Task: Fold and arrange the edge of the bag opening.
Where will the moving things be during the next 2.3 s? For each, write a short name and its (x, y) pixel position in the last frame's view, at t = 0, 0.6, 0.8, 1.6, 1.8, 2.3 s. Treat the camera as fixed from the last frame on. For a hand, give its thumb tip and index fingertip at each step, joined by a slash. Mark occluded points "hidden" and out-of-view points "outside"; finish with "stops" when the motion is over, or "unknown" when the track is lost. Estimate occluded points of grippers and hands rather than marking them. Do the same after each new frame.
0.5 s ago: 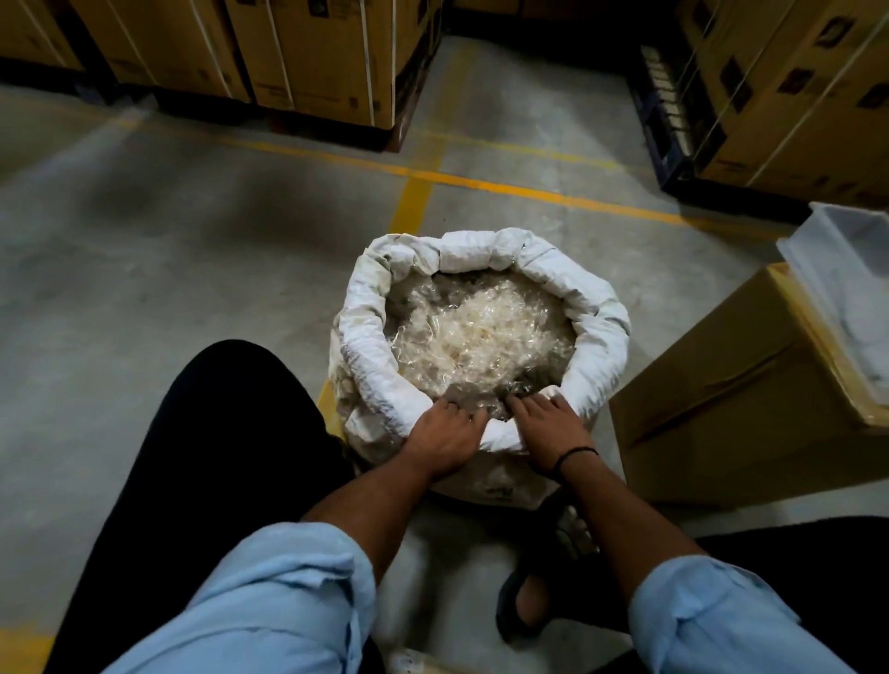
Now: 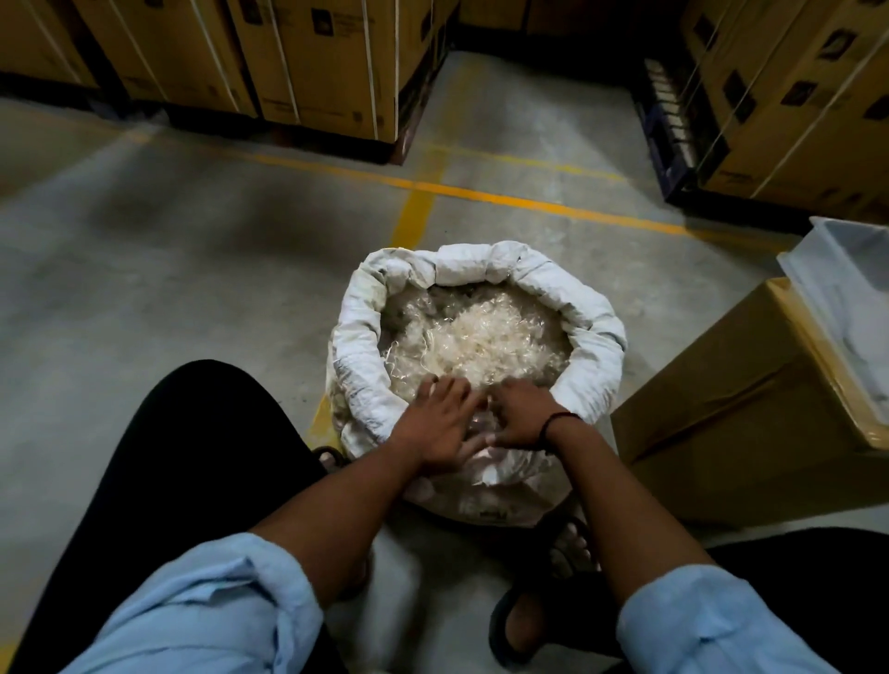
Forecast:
left hand: (490, 437)/(471, 396) (431, 319)/(423, 271) (419, 306)/(411, 257) (449, 421)/(436, 418) (447, 412)/(415, 414) (456, 381)/(439, 365)
right hand: (481, 439)/(486, 391) (513, 317)/(520, 292) (526, 300)/(529, 282) (462, 434)/(469, 433) (468, 433)/(487, 445) (470, 388)/(495, 394)

